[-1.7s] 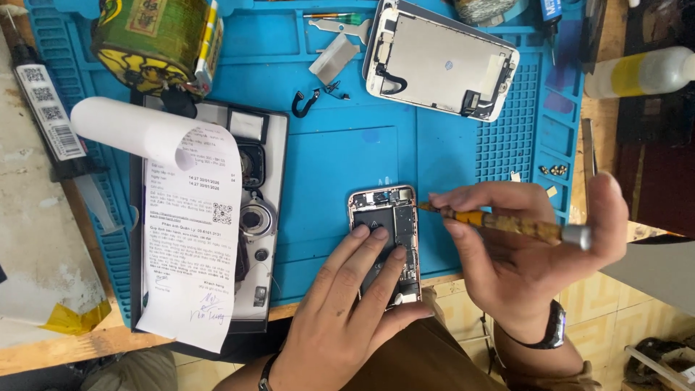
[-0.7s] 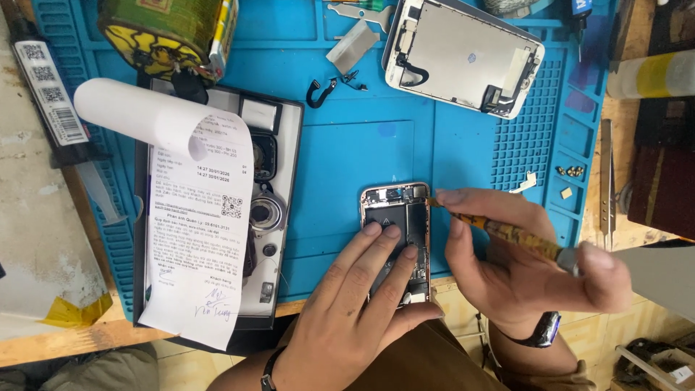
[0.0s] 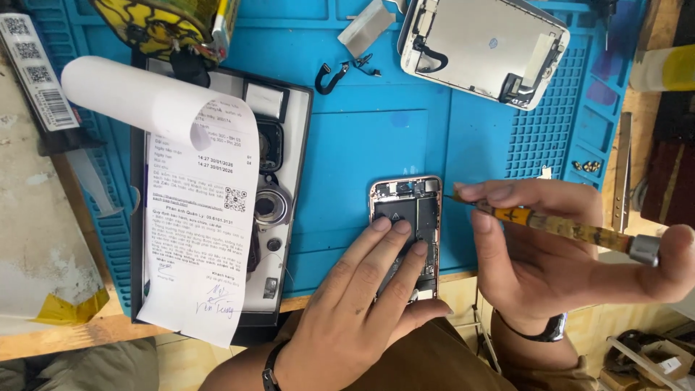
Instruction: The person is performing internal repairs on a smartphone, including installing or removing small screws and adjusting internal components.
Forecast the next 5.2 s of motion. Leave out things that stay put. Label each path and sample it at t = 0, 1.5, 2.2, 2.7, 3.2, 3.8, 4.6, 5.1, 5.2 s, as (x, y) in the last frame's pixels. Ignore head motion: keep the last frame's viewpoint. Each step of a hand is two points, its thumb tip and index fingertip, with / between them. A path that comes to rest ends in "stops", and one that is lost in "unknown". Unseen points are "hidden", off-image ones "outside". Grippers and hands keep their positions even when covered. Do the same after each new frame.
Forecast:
opened smartphone body: (405, 239) (405, 241) (409, 243) (450, 264) (471, 270) (418, 208) (410, 210) (452, 275) (456, 286)
worn yellow-taped screwdriver: (554, 225) (548, 214) (555, 212) outside (685, 248) (539, 186) (568, 242) outside outside
left hand: (454, 312)/(423, 248) (456, 312)/(424, 249) (456, 314)/(430, 256) (436, 212)/(469, 190) (477, 234)/(481, 192) (441, 205)/(400, 159) (437, 208)/(397, 161) (470, 236)/(430, 164) (478, 246)/(441, 172)
right hand: (482, 203)/(646, 239) (474, 202)/(634, 214) (478, 202)/(647, 218) (683, 285)/outside (659, 248)/(676, 222) (489, 172)/(470, 168) (577, 247)/(574, 227) outside outside

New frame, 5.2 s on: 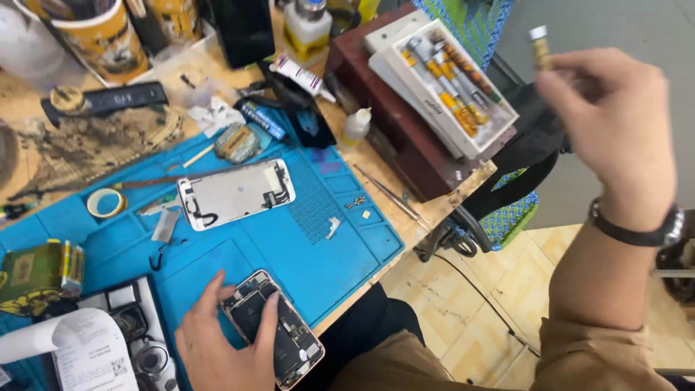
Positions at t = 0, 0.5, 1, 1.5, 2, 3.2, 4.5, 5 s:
opened smartphone body: (273, 329) (289, 331) (292, 330) (293, 331) (296, 337) (258, 332) (218, 325) (224, 327)
left hand: (274, 297)/(217, 274) (290, 301)/(233, 276) (293, 301)/(233, 275) (292, 303)/(236, 277) (292, 306)/(240, 280) (266, 305)/(218, 281) (228, 299)/(192, 282) (234, 298)/(195, 283)
right hand: (542, 80)/(542, 69) (488, 73)/(487, 78) (479, 85)/(474, 82) (503, 73)/(486, 85) (466, 80)/(465, 95) (421, 198)/(418, 202) (245, 277)/(179, 290) (237, 294)/(199, 281)

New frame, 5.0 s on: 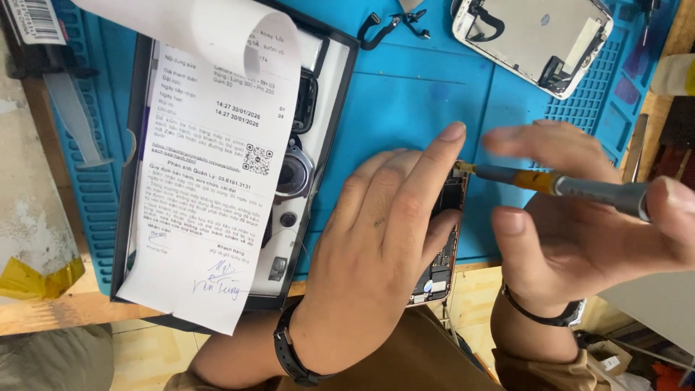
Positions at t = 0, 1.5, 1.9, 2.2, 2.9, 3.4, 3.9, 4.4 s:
opened smartphone body: (437, 237) (435, 243) (445, 250) (458, 250) (495, 263) (470, 257) stops
grey screwdriver with yellow band: (552, 184) (592, 150) (605, 145) (609, 147) (674, 182) (639, 171) (630, 173) (642, 164)
left hand: (458, 199)/(450, 139) (462, 204)/(446, 142) (469, 204)/(461, 171) (481, 200)/(477, 191) (471, 199)/(480, 187) (460, 198)/(464, 178) (460, 196)/(467, 180) (459, 192)/(469, 175)
right hand: (499, 209)/(636, 194) (522, 154)/outside (546, 161)/outside (546, 160)/outside (573, 178)/outside (544, 164)/outside (539, 173)/outside (550, 163)/outside

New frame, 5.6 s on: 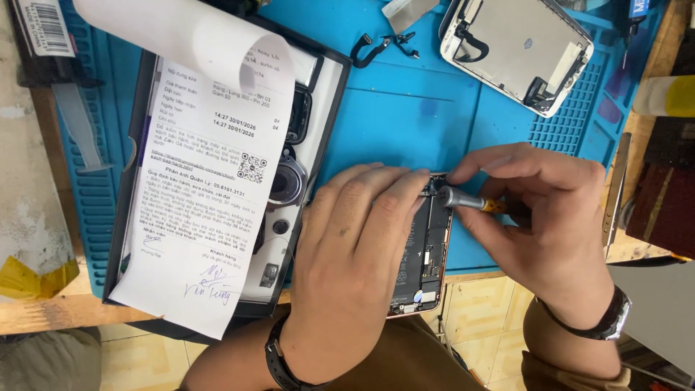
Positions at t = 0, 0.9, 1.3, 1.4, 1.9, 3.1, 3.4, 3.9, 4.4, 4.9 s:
opened smartphone body: (417, 245) (416, 244) (426, 245) (427, 245) (437, 254) (440, 248) (438, 252) (443, 256) (465, 265) (456, 268)
grey screwdriver with yellow band: (491, 204) (492, 197) (486, 201) (486, 204) (543, 166) (533, 230) (561, 218) (571, 218) (580, 266) (585, 258)
left hand: (414, 195)/(423, 172) (414, 194)/(420, 172) (419, 200)/(426, 172) (421, 200)/(427, 172) (432, 207)/(436, 175) (433, 204)/(441, 168) (437, 206)/(440, 171) (439, 206)/(444, 176) (439, 242)/(446, 185) (434, 252)/(419, 190)
right hand: (455, 204)/(492, 170) (446, 200)/(489, 188) (455, 202)/(483, 175) (455, 205)/(481, 173) (494, 149)/(560, 122) (541, 237)/(499, 196) (582, 228)/(518, 190) (607, 228)/(523, 188) (604, 253)/(533, 275) (622, 240)/(540, 266)

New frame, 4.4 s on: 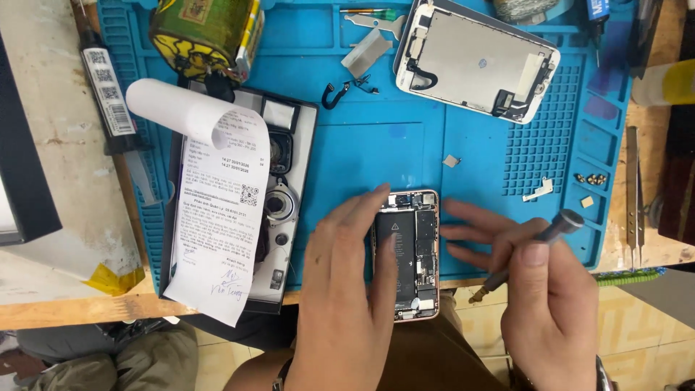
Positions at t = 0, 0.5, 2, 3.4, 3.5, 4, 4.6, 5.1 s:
opened smartphone body: (407, 255) (402, 259) (424, 243) (390, 223) (389, 225) (385, 234) (390, 232) (389, 237)
grey screwdriver with yellow band: (523, 254) (525, 247) (528, 146) (454, 197) (446, 199) (419, 209) (411, 230) (474, 195)
left hand: (388, 238)/(384, 189) (383, 246)/(365, 195) (393, 218)/(404, 183) (401, 204)/(389, 167) (399, 204)/(388, 167) (397, 207)/(383, 166) (393, 217)/(378, 162) (401, 210)/(379, 164)
right hand: (531, 240)/(491, 267) (547, 227)/(492, 257) (485, 138)/(489, 129) (432, 197)/(428, 175) (433, 193)/(427, 177) (432, 193)/(427, 181) (423, 195)/(418, 179) (442, 190)/(437, 178)

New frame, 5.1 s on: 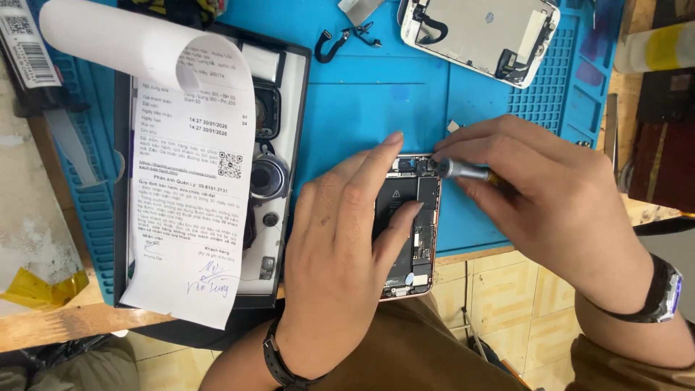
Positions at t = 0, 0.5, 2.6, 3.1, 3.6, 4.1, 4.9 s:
opened smartphone body: (406, 227) (409, 226) (452, 260) (514, 271) (491, 261) (480, 232) (435, 204)
grey screwdriver with yellow band: (491, 176) (475, 174) outside hidden hidden hidden hidden
left hand: (415, 196)/(395, 143) (415, 196)/(395, 143) (465, 202)/(468, 184) (530, 202)/(522, 187) (492, 194)/(498, 185) (483, 180)/(490, 159) (462, 181)/(444, 149)
right hand: (455, 172)/(449, 159) (449, 170)/(445, 157) outside outside unknown

